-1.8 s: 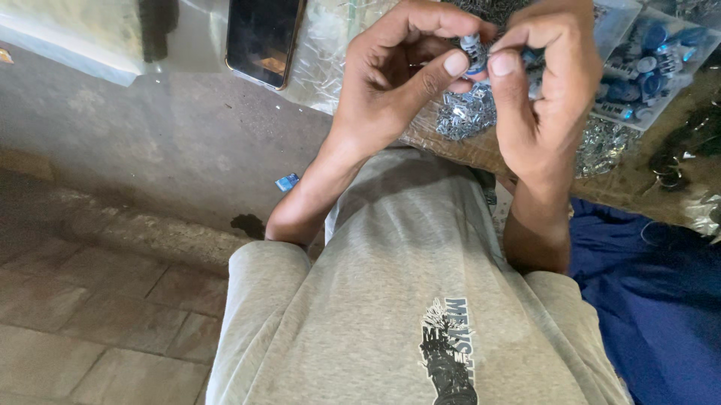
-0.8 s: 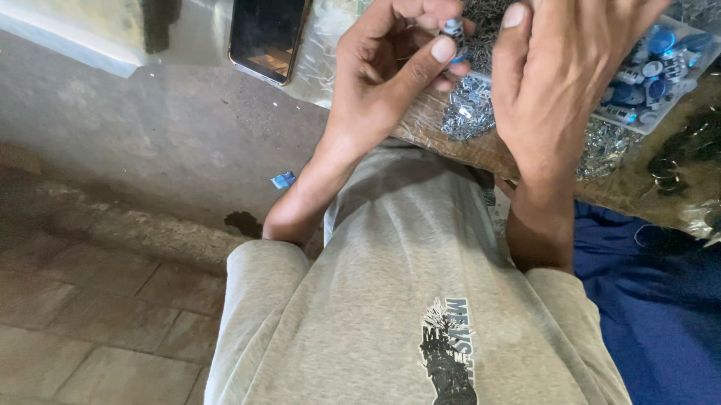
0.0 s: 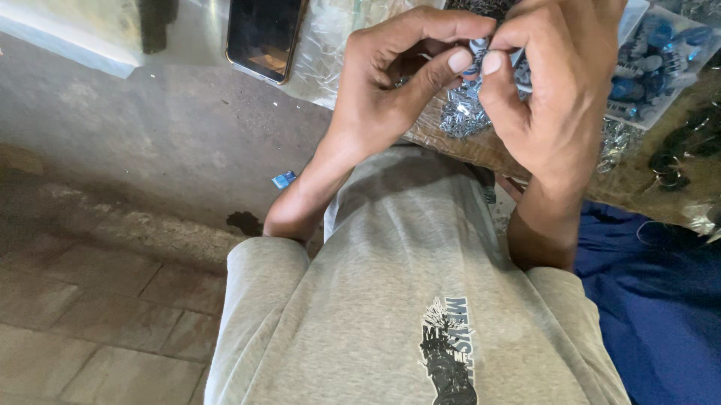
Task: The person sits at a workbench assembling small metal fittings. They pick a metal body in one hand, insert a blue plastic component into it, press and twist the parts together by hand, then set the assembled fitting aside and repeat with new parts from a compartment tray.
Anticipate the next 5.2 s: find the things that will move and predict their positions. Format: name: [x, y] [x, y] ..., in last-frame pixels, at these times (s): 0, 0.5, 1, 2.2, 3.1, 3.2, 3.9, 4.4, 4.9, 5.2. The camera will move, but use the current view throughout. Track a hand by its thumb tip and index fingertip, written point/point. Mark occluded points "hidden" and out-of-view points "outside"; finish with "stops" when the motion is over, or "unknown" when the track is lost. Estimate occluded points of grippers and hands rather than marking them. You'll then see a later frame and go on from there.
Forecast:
grey lock cylinder with blue cap: [475, 58] [477, 63] [465, 55] [480, 62] [488, 58] [489, 58] [485, 60] [489, 76] [494, 75] [499, 83]
left hand: [465, 60]/[476, 29] [464, 71]/[469, 40] [453, 61]/[455, 34] [469, 71]/[476, 43] [476, 68]/[483, 41] [479, 67]/[486, 41] [473, 61]/[482, 33] [482, 80]/[491, 56] stops
right hand: [502, 61]/[511, 59] [502, 57]/[512, 60] [509, 42]/[525, 29] [486, 56]/[506, 63] [500, 67]/[516, 59] [500, 68]/[516, 55] [509, 57]/[513, 61] [502, 84]/[520, 76] [517, 87]/[528, 82] [525, 95]/[562, 60]

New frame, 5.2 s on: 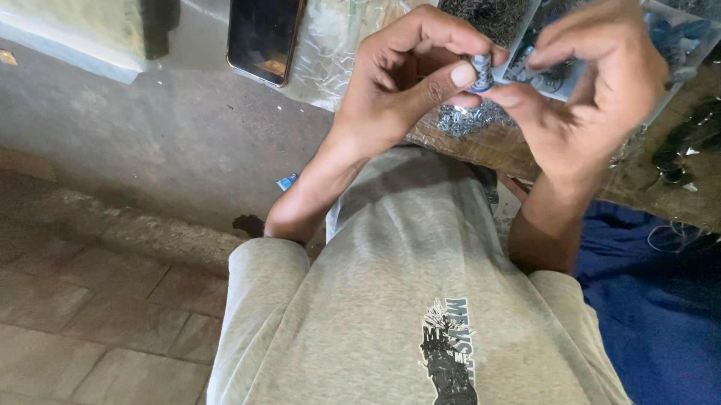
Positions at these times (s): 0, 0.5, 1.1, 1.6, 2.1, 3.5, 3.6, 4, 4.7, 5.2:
grey lock cylinder with blue cap: [481, 73] [460, 59] [421, 96] [472, 156] [483, 162] [499, 188] [504, 187] [502, 179] [463, 155] [467, 159]
black-headed keys on a ring: hidden hidden [668, 162] [664, 171] [652, 185] [637, 183] stops
thin metal pick tool: hidden hidden hidden hidden hidden hidden hidden hidden [503, 172] [486, 168]
left hand: [466, 72]/[474, 49] [442, 57]/[452, 36] [417, 96]/[412, 78] [464, 155]/[469, 137] [474, 161]/[480, 142] [490, 190]/[504, 171] [490, 190]/[504, 172] [495, 188]/[507, 173] [457, 162]/[466, 142] [461, 166]/[471, 147]
right hand: [505, 84]/[542, 47] [625, 404]/[605, 345] [657, 195]/[678, 194] [648, 190]/[666, 194] [660, 187]/[664, 195] [513, 192]/[526, 194] [512, 191]/[522, 186] [498, 186]/[520, 201] [482, 160]/[515, 132] [485, 175]/[500, 168]

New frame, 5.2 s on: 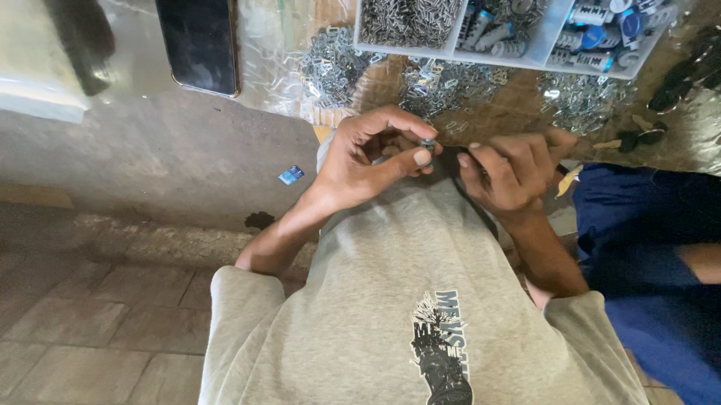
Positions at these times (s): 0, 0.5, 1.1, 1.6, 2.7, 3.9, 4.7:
grey lock cylinder with blue cap: [428, 150] [437, 160] [446, 171] [424, 165] [435, 163] [425, 174] [412, 155]
thin metal pick tool: [460, 150] [461, 166] [469, 194] [462, 185] hidden hidden [432, 150]
left hand: [423, 157]/[431, 135] [430, 166]/[440, 143] [440, 180]/[450, 160] [421, 176]/[430, 155] [429, 169]/[439, 149] [420, 181]/[426, 164] [408, 165]/[413, 144]
right hand: [460, 156]/[473, 148] [452, 163]/[455, 169] [442, 178]/[474, 204] [453, 160]/[456, 139] [435, 170]/[457, 191] [422, 187]/[441, 177] [435, 144]/[444, 141]

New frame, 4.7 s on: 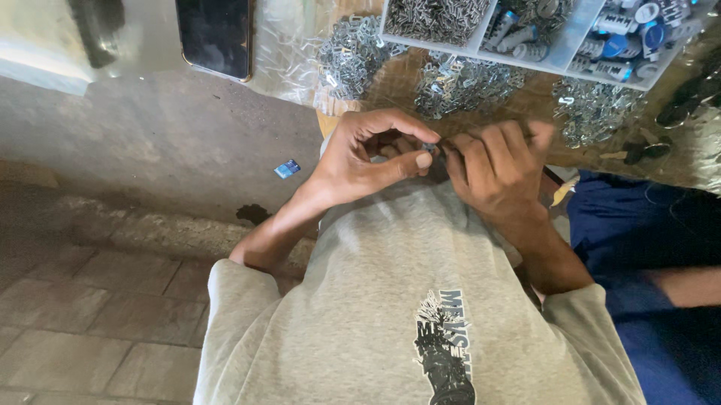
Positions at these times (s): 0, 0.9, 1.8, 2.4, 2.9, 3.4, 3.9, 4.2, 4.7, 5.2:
grey lock cylinder with blue cap: [429, 152] [440, 160] [350, 120] [437, 168] [463, 176] [451, 167] [454, 157] [462, 172] hidden hidden
black-headed keys on a ring: [641, 152] [641, 152] [641, 152] [641, 152] [641, 152] [595, 177] [512, 161] [488, 176] hidden hidden
thin metal pick tool: [446, 149] hidden [383, 121] hidden hidden hidden hidden hidden hidden hidden
left hand: [424, 161]/[431, 140] [433, 171]/[444, 147] [345, 120]/[341, 99] [426, 181]/[436, 163] [455, 188]/[468, 166] [451, 188]/[458, 157] [456, 175]/[463, 145] [460, 183]/[468, 156] outside outside/[421, 401]
right hand: [449, 142]/[460, 140] [440, 155]/[455, 152] [391, 121]/[395, 114] [435, 183]/[465, 170] [622, 178]/[653, 150] [626, 169]/[648, 156] [498, 148]/[526, 139] [492, 214]/[491, 169] outside/[703, 101] [669, 130]/[687, 118]

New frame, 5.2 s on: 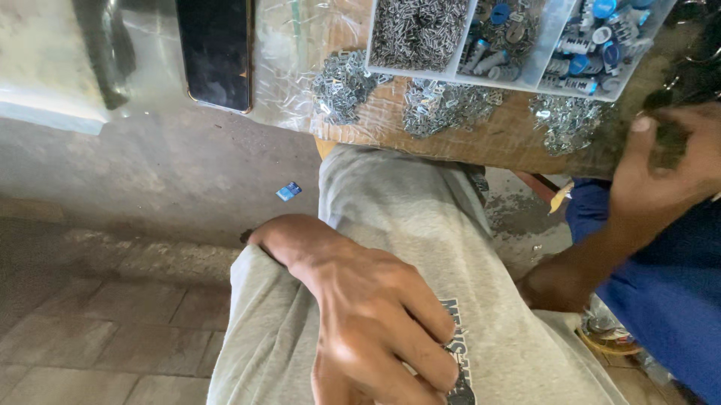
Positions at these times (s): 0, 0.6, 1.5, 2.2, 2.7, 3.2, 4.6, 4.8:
grey lock cylinder with blue cap: hidden hidden [386, 79] [410, 68] stops
left hand: outside/[425, 392] [447, 248]/[440, 235] [380, 90]/[386, 62] [405, 82]/[407, 45] [413, 82]/[410, 54] [405, 82]/[406, 49] stops
right hand: [640, 134]/[655, 123] [587, 62]/[600, 40] [460, 27]/[462, 3] [440, 59]/[447, 60] [425, 61]/[443, 68] [430, 67]/[439, 67] [428, 59]/[447, 57] [431, 56]/[441, 60]

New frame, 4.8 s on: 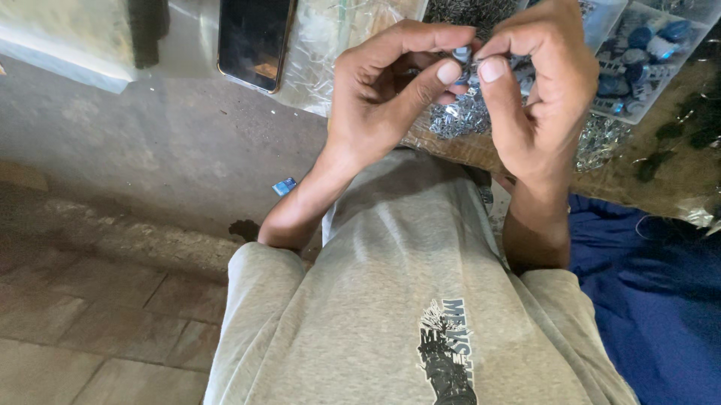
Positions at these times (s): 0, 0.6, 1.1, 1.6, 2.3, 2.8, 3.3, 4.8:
grey lock cylinder with blue cap: [462, 65] [466, 77] [471, 72] [467, 80] [467, 89] [478, 167] [488, 181] [485, 159]
left hand: [451, 72]/[456, 42] [458, 80]/[466, 53] [462, 84]/[468, 60] [458, 80]/[468, 52] [448, 87]/[460, 68] [469, 168]/[477, 146] [479, 185]/[492, 165] [478, 163]/[489, 142]
right hand: [483, 50]/[492, 56] [479, 63]/[495, 68] [476, 69]/[496, 73] [473, 77]/[492, 71] [640, 145]/[658, 130] [513, 192]/[545, 170] [611, 175]/[615, 175] [658, 170]/[661, 171]

